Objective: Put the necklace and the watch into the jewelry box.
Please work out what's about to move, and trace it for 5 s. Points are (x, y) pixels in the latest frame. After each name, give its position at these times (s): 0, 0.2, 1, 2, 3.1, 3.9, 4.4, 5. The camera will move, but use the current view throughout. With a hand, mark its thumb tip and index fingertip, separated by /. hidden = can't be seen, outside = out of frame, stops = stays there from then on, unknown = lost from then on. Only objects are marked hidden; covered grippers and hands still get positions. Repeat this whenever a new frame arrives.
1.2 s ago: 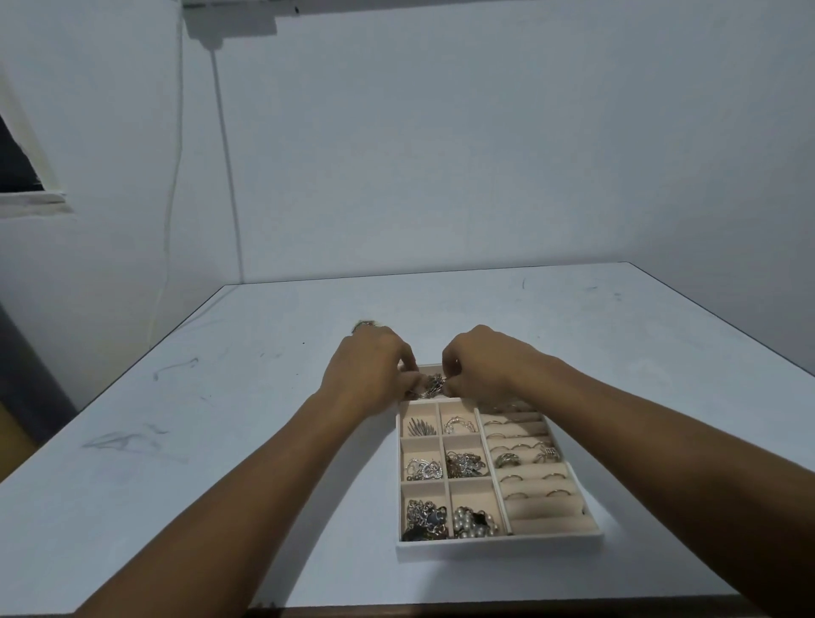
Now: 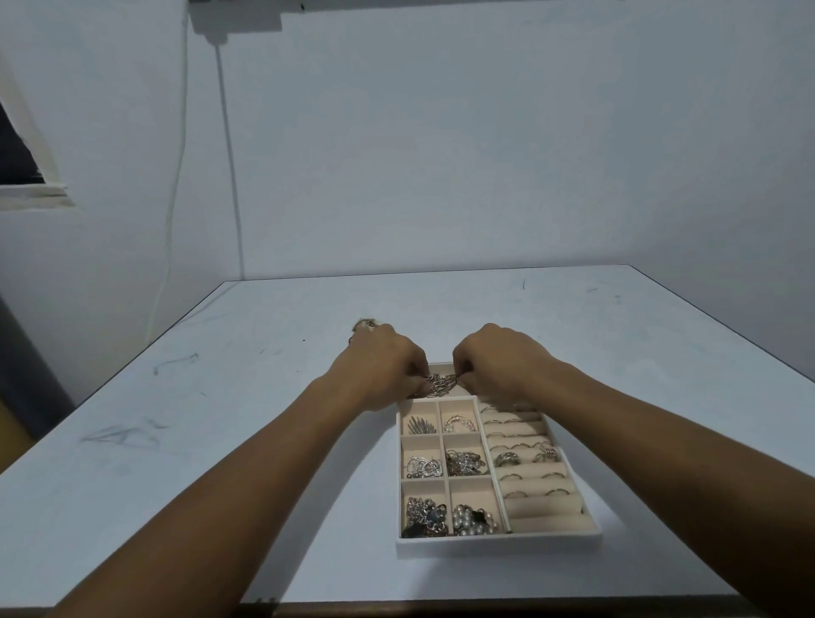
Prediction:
metal chain necklace: (441, 382) (440, 380) (457, 379) (451, 379) (431, 378) (435, 378) hidden hidden
left hand: (433, 378)/(432, 368) (424, 379)/(431, 371) (441, 372)/(433, 364) (429, 373)/(426, 369) (424, 375)/(424, 371) (432, 364)/(428, 363) (379, 418)/(380, 423) (405, 432)/(403, 450)
right hand: (462, 373)/(458, 374) (464, 373)/(461, 376) (484, 358)/(479, 360) (488, 358)/(479, 360) (440, 378)/(437, 377) (445, 373)/(457, 378) (358, 355)/(361, 349) (348, 379)/(363, 371)

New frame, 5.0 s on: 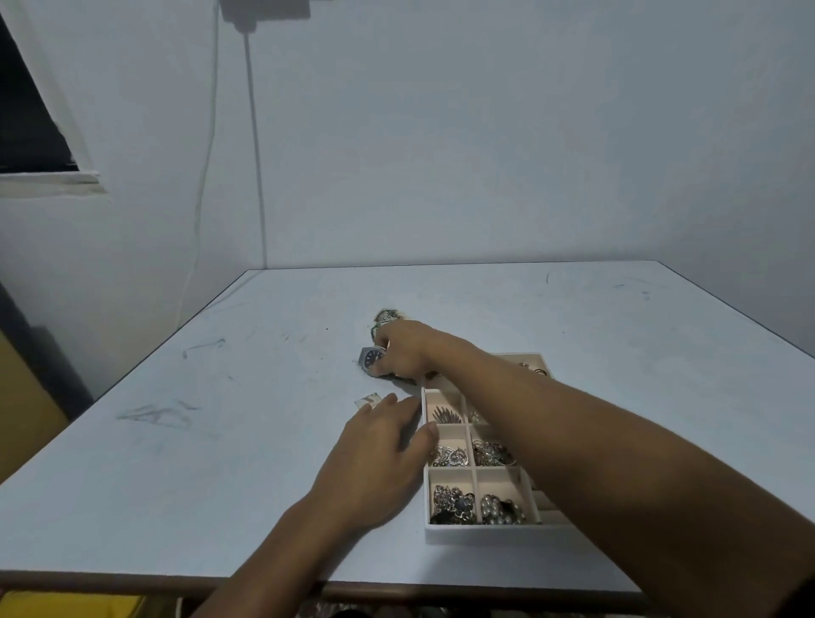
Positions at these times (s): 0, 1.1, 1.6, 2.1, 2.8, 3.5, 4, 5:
silver wristwatch with dark dial: (373, 359) (469, 376) (462, 376) (456, 378) stops
white jewelry box with beige compartments: (504, 443) (504, 443) (504, 443) (504, 443) (504, 443) (504, 443) (504, 443) (495, 379)
left hand: (432, 420)/(428, 438) (457, 363)/(448, 385) (445, 374)/(429, 380) (435, 365)/(424, 368) (432, 366)/(427, 364) (441, 376)/(439, 370) (447, 461)/(463, 427) (431, 384)/(433, 395)
right hand: (372, 368)/(386, 360) (469, 369)/(462, 377) (467, 369)/(468, 379) (476, 373)/(470, 376) (470, 370)/(477, 375) (516, 372)/(506, 367) (592, 458)/(582, 417) (569, 391)/(540, 377)

